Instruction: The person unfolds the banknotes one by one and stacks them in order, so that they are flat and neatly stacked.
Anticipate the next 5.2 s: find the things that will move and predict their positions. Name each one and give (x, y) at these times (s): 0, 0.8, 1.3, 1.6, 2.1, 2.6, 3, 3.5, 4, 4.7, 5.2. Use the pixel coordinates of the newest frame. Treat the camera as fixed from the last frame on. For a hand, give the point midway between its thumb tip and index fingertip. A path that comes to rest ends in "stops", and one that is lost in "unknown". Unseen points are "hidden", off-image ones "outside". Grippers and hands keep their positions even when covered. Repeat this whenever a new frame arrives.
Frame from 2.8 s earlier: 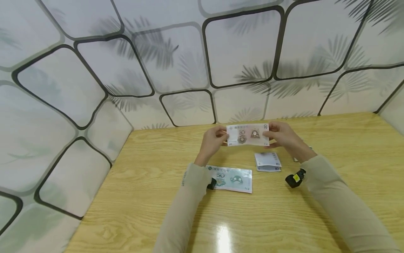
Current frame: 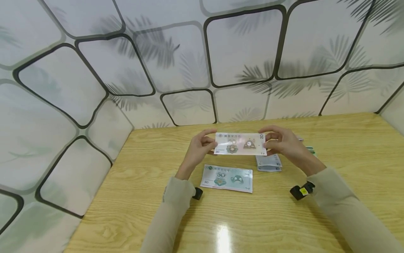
pinkish-brown 20 banknote: (241, 144) (238, 150) (237, 153) (236, 156) (235, 159) (234, 161) (233, 164) (232, 169) (231, 173) (229, 176) (230, 178)
left hand: (217, 137) (214, 142) (214, 145) (212, 146) (211, 147) (211, 150) (210, 152) (210, 156) stops
right hand: (259, 138) (258, 144) (257, 148) (256, 150) (256, 152) (254, 155) (254, 156) (252, 160) (250, 165) (249, 168) (253, 161)

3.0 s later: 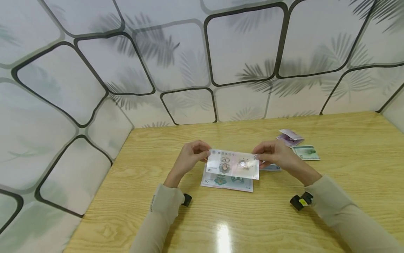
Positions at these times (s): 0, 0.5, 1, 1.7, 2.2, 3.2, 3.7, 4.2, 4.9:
pinkish-brown 20 banknote: (233, 164) (232, 168) (231, 172) (229, 175) (233, 177) stops
left hand: (211, 152) (210, 155) (210, 158) (210, 161) (208, 158) (222, 150) (229, 149) (235, 150) (243, 151)
right hand: (254, 156) (252, 159) (250, 165) (249, 167) (254, 160) (271, 148) (279, 146) (285, 148) (286, 152)

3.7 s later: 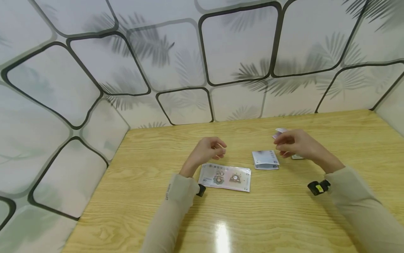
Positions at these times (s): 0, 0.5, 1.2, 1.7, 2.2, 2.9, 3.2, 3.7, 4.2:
blue 10 banknote: (265, 160) (265, 160) (265, 160) (265, 160) (265, 160) (266, 160) (264, 158) (263, 148) (262, 149)
left hand: (225, 149) (231, 149) (240, 150) (247, 152) (252, 154) (258, 156) (254, 147) (243, 139) (239, 138)
right hand: (275, 145) (281, 146) (282, 151) (278, 154) (276, 155) (274, 152) (273, 151) (272, 152) (274, 147)

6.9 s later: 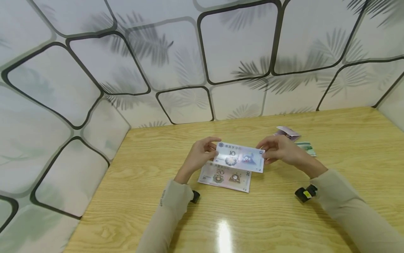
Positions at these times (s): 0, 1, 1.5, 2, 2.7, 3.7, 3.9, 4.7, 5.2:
blue 10 banknote: (239, 157) (234, 162) (232, 165) (230, 166) (229, 170) (224, 177) (225, 176) (226, 177) (231, 176)
left hand: (219, 146) (214, 151) (213, 153) (212, 155) (212, 159) (207, 160) (205, 160) (205, 160) (213, 151)
right hand: (259, 152) (253, 157) (251, 160) (250, 161) (249, 165) (250, 168) (250, 166) (250, 162) (259, 154)

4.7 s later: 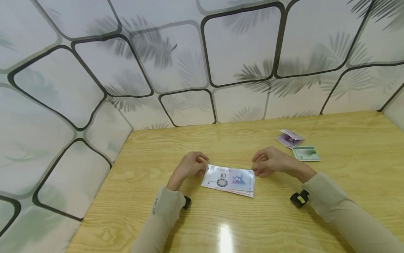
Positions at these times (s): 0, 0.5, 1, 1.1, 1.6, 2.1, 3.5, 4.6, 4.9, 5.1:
left hand: (207, 162) (215, 154) (231, 148) (233, 147) (245, 144) (251, 141) (267, 139) (281, 133) stops
right hand: (252, 165) (262, 157) (275, 152) (277, 151) (287, 147) (294, 143) (304, 139) stops

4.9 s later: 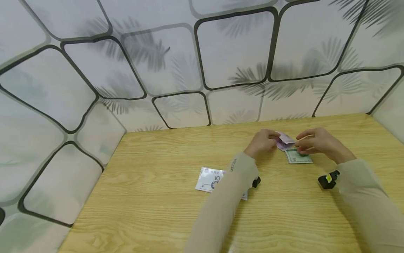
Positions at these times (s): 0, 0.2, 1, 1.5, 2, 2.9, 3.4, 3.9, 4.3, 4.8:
purple 5 banknote: (285, 141) (281, 141) (277, 142) (269, 143) (269, 144) (264, 142) (259, 145) (254, 147) (252, 147) (248, 150)
left hand: (277, 139) (275, 137) (261, 129) (250, 131) (248, 134) (243, 134) (238, 133) (234, 136) (231, 137) (227, 140)
right hand: (295, 141) (295, 141) (288, 143) (285, 142) (285, 141) (283, 139) (280, 141) (275, 142) (273, 142) (268, 144)

